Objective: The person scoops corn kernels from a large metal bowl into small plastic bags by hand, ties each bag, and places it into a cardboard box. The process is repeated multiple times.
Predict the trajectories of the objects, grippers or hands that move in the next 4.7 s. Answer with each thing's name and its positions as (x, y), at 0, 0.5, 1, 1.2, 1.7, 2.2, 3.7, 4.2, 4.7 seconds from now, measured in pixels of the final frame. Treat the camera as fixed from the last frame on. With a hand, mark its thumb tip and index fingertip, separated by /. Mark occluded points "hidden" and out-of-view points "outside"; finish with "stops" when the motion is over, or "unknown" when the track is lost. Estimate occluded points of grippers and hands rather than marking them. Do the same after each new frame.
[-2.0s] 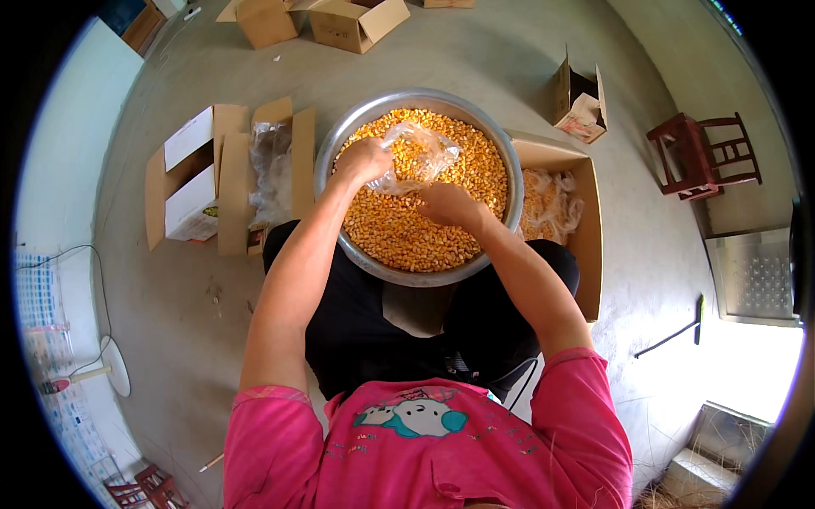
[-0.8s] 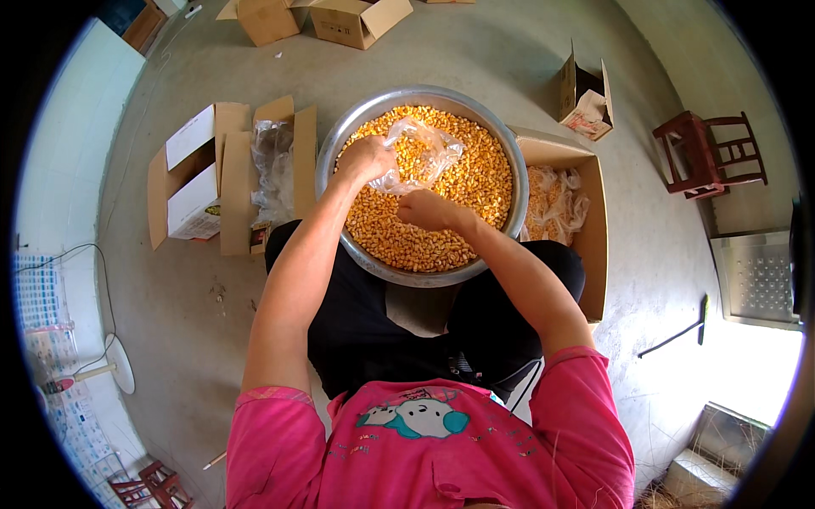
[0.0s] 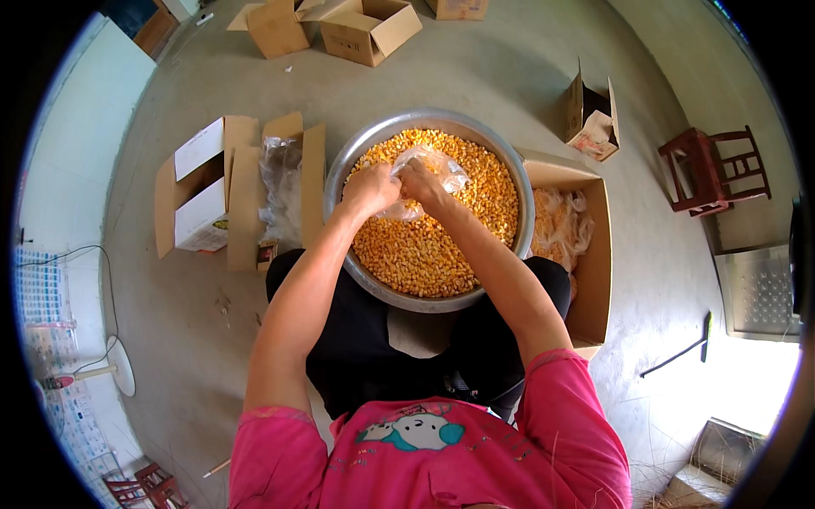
right hand: (402, 168)/(397, 172) (418, 173)/(419, 183) (466, 208)/(473, 205) (448, 222)/(457, 216) (417, 241)/(428, 241) (415, 213)/(418, 215) (403, 239)/(410, 229) (383, 261)/(397, 255) (400, 244)/(406, 240)

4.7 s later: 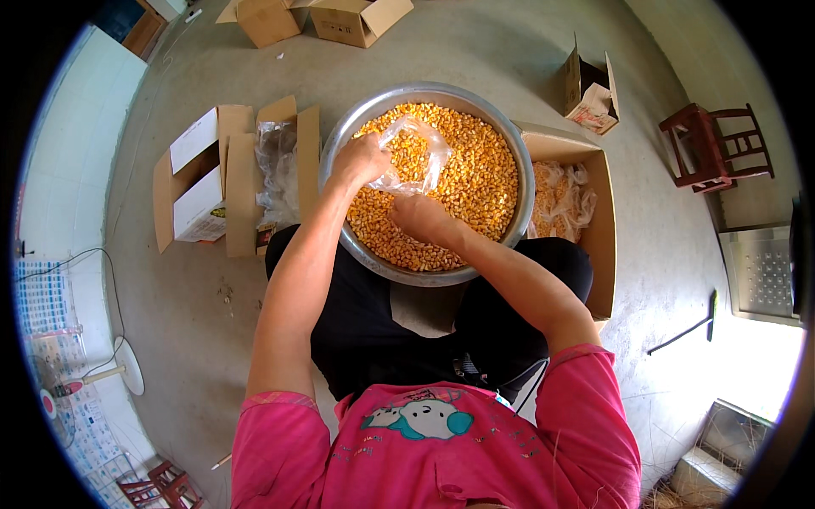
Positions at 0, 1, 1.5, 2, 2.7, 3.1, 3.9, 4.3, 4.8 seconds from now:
right hand: (396, 221)/(402, 217) (402, 135)/(398, 140) (382, 182)/(391, 200) (369, 243)/(372, 227) (374, 221)/(385, 226) (413, 146)/(410, 160) (399, 162)/(402, 182) (385, 232)/(390, 219) (380, 236)/(393, 230)

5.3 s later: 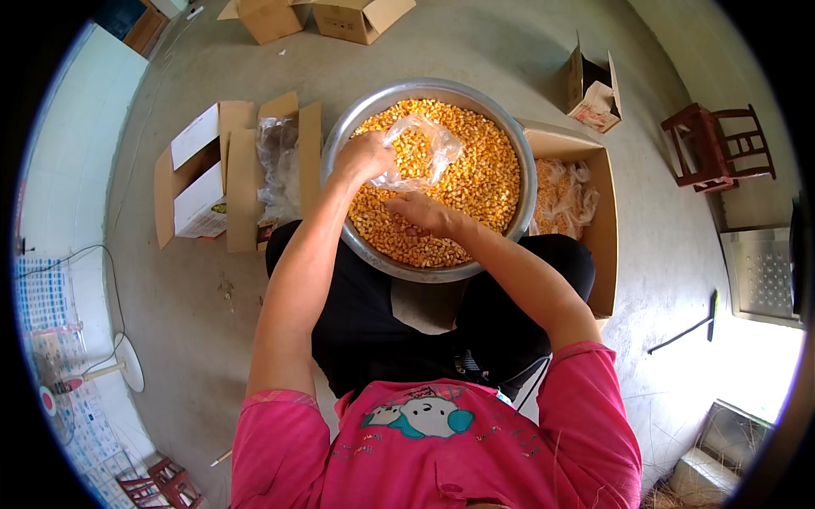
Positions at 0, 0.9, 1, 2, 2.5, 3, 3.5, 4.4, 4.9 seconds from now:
right hand: (387, 207)/(391, 219) (413, 126)/(407, 136) (411, 122)/(397, 132) (404, 224)/(415, 219) (403, 228)/(407, 228) (410, 167)/(413, 179) (414, 123)/(405, 137) (444, 191)/(446, 186) (402, 224)/(415, 219)

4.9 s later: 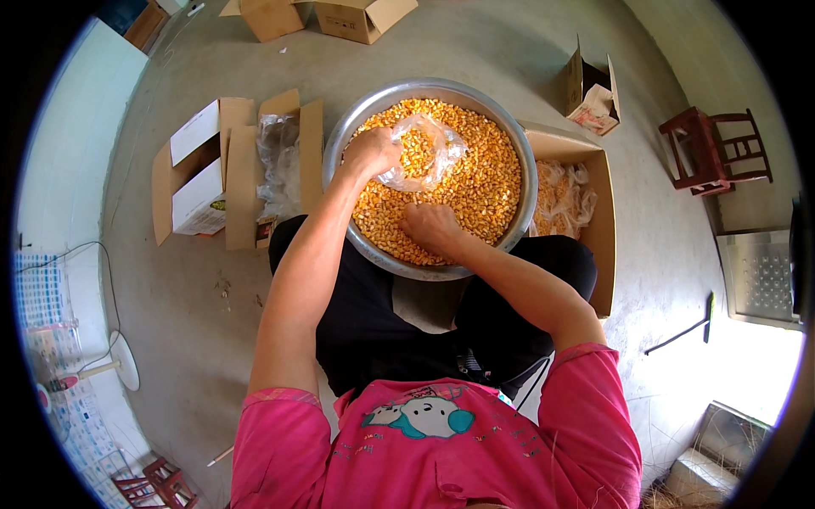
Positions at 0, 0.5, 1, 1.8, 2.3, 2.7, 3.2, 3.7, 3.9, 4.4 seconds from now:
right hand: (403, 223)/(415, 218) (402, 215)/(413, 213) (418, 148)/(417, 162) (405, 157)/(407, 182) (387, 226)/(400, 217) (380, 230)/(395, 222) (385, 220)/(397, 219) (422, 135)/(421, 150) (418, 129)/(413, 143) (425, 120)/(420, 139)

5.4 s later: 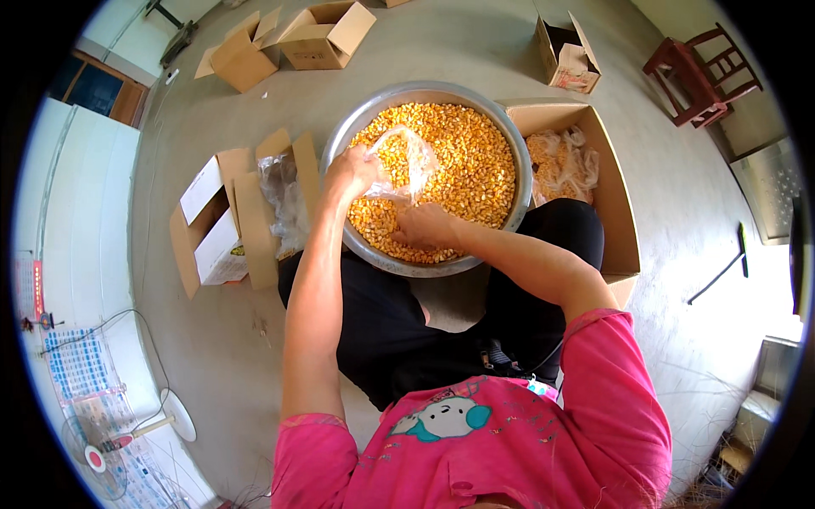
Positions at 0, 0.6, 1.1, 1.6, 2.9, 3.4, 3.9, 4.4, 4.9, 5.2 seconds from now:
clear plastic bag of corn kernels: (399, 163) (398, 160) (397, 157) (393, 167) (402, 140) (409, 125) (425, 129) (431, 128) (438, 126) (442, 123)
left hand: (374, 158)/(367, 161) (379, 149)/(372, 149) (380, 143)/(373, 142) (376, 152)/(370, 152) (352, 127)/(349, 129) (350, 115)/(356, 113) (397, 120)/(395, 128) (389, 117)/(398, 129) (403, 116)/(410, 128) (405, 114)/(413, 127)
right hand: (396, 235)/(415, 230) (394, 238)/(411, 233) (392, 217)/(404, 223) (394, 136)/(393, 154) (450, 75)/(442, 88) (447, 72)/(436, 85) (477, 83)/(469, 94) (486, 155)/(493, 151) (454, 196)/(461, 190) (453, 188)/(459, 185)

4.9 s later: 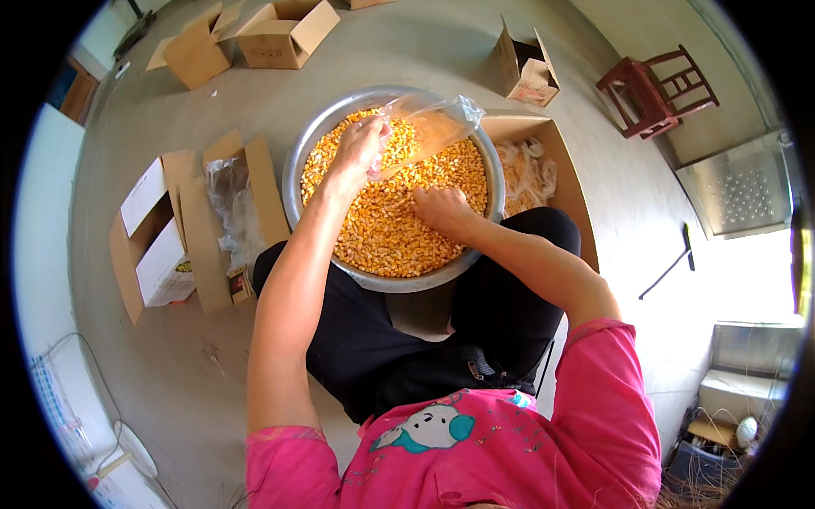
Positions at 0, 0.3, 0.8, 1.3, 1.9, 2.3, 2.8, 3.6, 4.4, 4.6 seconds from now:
clear plastic bag of corn kernels: (416, 134) (419, 131) (407, 127) (412, 132) (410, 132) (411, 132) (414, 133) (405, 139) (393, 141) (398, 143)
left hand: (380, 121)/(387, 134) (381, 119)/(389, 133) (375, 126)/(383, 136) (377, 120)/(389, 128) (368, 116)/(375, 116) (372, 115)/(382, 118) (373, 113)/(382, 119) (370, 122)/(379, 132) (350, 121)/(358, 128) (353, 121)/(363, 130)
right hand: (420, 206)/(427, 200) (421, 198)/(426, 196) (399, 148)/(403, 163) (396, 109)/(389, 118) (383, 214)/(388, 215) (362, 254)/(360, 234) (367, 244)/(376, 237) (386, 120)/(387, 126) (365, 228)/(367, 216) (363, 242)/(354, 217)

